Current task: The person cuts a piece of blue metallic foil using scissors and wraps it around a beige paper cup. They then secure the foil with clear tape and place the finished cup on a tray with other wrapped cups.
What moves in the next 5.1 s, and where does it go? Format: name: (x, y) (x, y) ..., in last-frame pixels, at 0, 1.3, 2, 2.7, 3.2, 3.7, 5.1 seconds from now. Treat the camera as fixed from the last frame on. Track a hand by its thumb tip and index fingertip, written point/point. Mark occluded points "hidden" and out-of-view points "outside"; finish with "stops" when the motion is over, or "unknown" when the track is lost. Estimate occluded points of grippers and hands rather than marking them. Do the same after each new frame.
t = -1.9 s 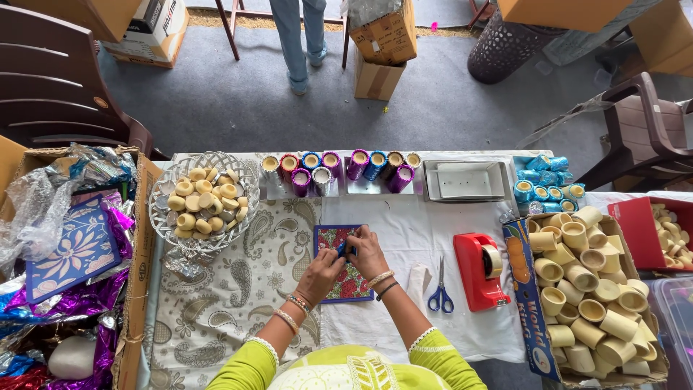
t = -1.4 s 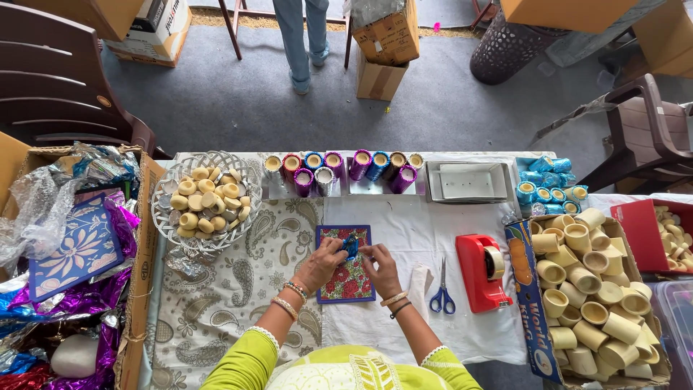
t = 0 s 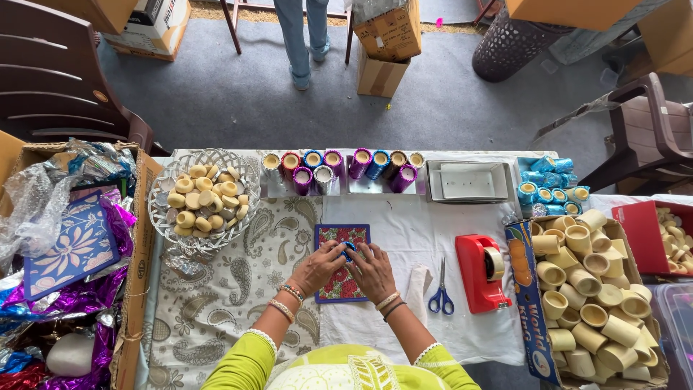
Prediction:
blue foil-wrapped cup: (349, 250) (356, 238) (353, 239) (359, 236) (351, 238) stops
left hand: (333, 263)/(342, 258) (339, 249)/(352, 239) (344, 247)/(348, 241) (353, 235)/(356, 232) (345, 229)/(348, 226) (343, 248)/(347, 240) (346, 249)/(350, 244)
right hand: (349, 265)/(350, 249) (361, 250)/(357, 242) (359, 252)/(357, 244) (361, 251)/(356, 242) (359, 250)/(357, 242) (357, 251)/(357, 242) (356, 234)/(360, 231)

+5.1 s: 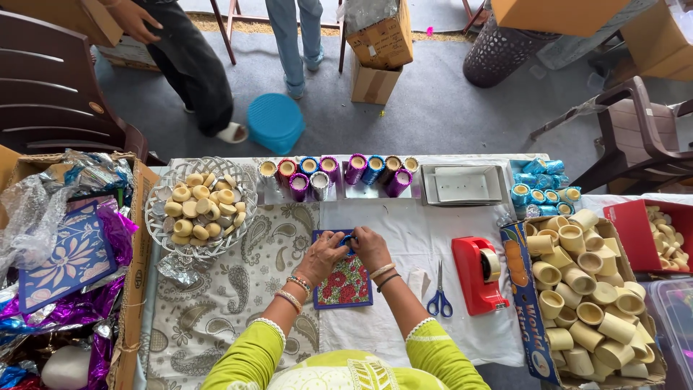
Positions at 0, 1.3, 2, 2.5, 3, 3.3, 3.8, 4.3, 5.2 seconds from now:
left hand: (343, 254)/(346, 249) (339, 257)/(344, 245) (339, 254)/(341, 248) (344, 258)/(344, 248) (337, 253)/(343, 247) (339, 252)/(344, 246) (341, 240)/(338, 233) (342, 239)/(337, 233) (344, 236)/(350, 231)
right hand: (352, 238)/(356, 236) (350, 260)/(351, 247) (349, 257)/(351, 249) stops

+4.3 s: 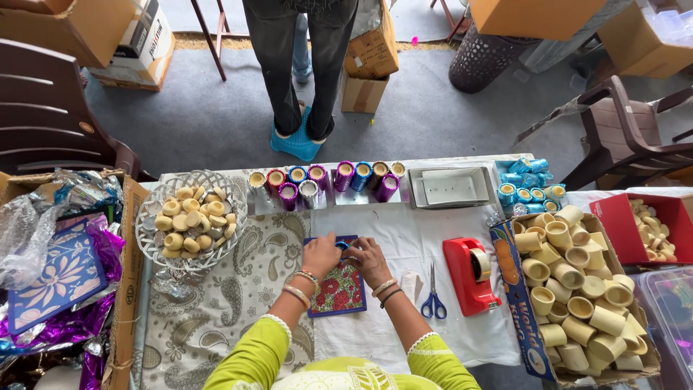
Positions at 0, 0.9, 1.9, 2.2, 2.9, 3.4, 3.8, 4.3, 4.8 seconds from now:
left hand: (335, 248)/(330, 242) (337, 245)/(343, 239) (333, 260)/(335, 252) (334, 260)/(332, 252) (332, 265)/(335, 254) (335, 261)/(334, 254) (338, 263)/(336, 254) (332, 260)/(336, 250) (331, 260)/(337, 253)
right hand: (344, 264)/(345, 254) (345, 263)/(344, 254) (342, 246)/(348, 243) (346, 244)/(349, 239) (345, 266)/(344, 256) (346, 264)/(344, 254) (347, 261)/(343, 253) (344, 262)/(344, 253) (433, 272)/(437, 265)

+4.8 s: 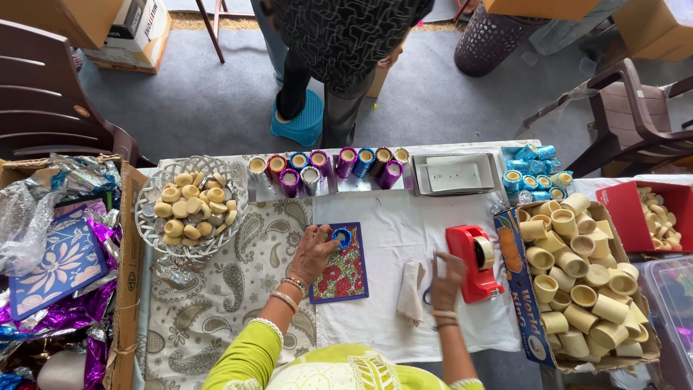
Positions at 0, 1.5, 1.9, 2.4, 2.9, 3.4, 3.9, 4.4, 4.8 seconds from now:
piece of clear tape: hidden (495, 287) (495, 299) (457, 306) (346, 234) (341, 232) hidden hidden hidden
right hand: (434, 260)/(437, 253) (503, 288)/(513, 288) (501, 296)/(512, 298) (453, 306)/(465, 305) (343, 243)/(352, 232) (341, 243)/(345, 231) (345, 239)/(340, 230) (354, 240)/(351, 236) (346, 251)/(344, 245)

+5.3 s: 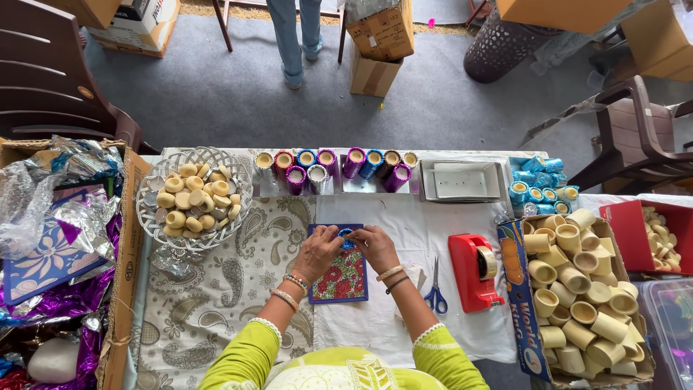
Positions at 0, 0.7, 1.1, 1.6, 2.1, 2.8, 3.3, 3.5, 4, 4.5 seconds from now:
right hand: (353, 240)/(351, 236) (353, 248)/(352, 245) (350, 243)/(353, 241) (348, 233)/(353, 233) (345, 235)/(349, 236) (355, 222)/(357, 221) (346, 240)/(347, 237) (348, 245)/(349, 243) (350, 248)/(346, 242) (347, 249)/(347, 238)

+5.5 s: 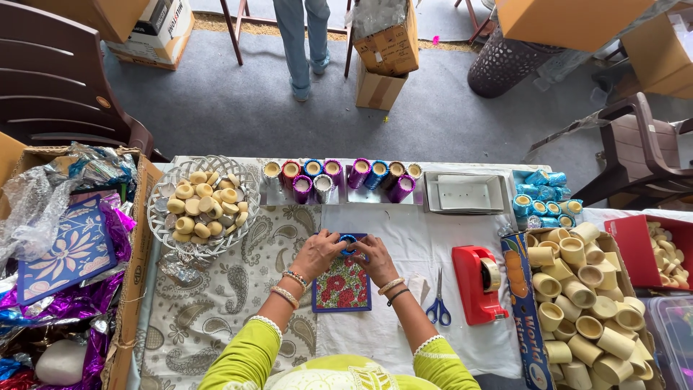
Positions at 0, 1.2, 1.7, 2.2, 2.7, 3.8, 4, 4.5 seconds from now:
small round beige cap: hidden hidden hidden hidden hidden hidden (314, 222) (348, 244)
left hand: (337, 250)/(340, 246) (343, 239)/(343, 235) (331, 241)/(329, 234) (276, 264)/(278, 262) (223, 197)/(221, 193) (233, 180)/(230, 184) (309, 229)/(308, 227) (341, 257)/(348, 249)
right hand: (352, 260)/(350, 248) (352, 237)/(356, 238) (376, 242)/(368, 238) (367, 287)/(364, 279) (359, 302)/(357, 293) (350, 264)/(344, 252) (346, 262)/(345, 252) (352, 256)/(355, 245)

